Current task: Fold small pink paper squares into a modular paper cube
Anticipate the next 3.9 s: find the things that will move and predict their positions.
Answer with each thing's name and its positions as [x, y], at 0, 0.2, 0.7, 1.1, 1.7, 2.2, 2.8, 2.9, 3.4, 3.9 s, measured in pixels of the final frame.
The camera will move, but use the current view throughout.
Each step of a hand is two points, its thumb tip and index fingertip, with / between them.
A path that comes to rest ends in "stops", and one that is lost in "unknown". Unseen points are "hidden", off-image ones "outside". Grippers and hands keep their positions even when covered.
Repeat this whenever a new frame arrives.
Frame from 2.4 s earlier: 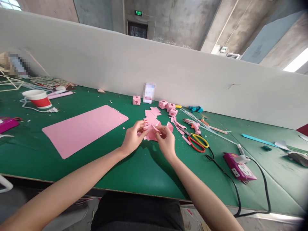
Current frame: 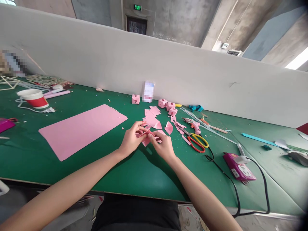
small creased pink paper square: [148, 133] [150, 132] [151, 133] [152, 133] [152, 131] [152, 131] [152, 130] [152, 129] [155, 114] [163, 101]
left hand: [150, 133]/[146, 125] [151, 131]/[147, 125] [153, 131]/[152, 125] [149, 131]/[149, 124] [147, 130]/[147, 127] [149, 129]/[151, 123] [152, 125]/[150, 121] [152, 125]/[150, 120] [154, 111]/[152, 106] [163, 94]/[160, 91]
right hand: [150, 134]/[146, 136] [152, 130]/[150, 134] [154, 130]/[153, 132] [156, 130]/[155, 132] [157, 129]/[157, 134] [155, 131]/[153, 133] [156, 130]/[154, 133] [156, 129]/[154, 132] [159, 116]/[158, 113] [168, 94]/[166, 103]

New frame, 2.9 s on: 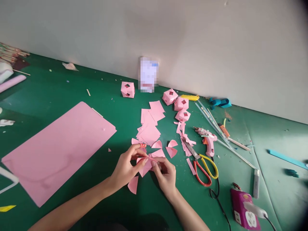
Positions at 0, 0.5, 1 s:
small creased pink paper square: [146, 165] [150, 155] [165, 155]
left hand: [147, 159]/[145, 149] [149, 146]/[147, 136] [167, 143]/[161, 128]
right hand: [153, 162]/[151, 162] [158, 152]/[156, 149] [178, 139]/[171, 142]

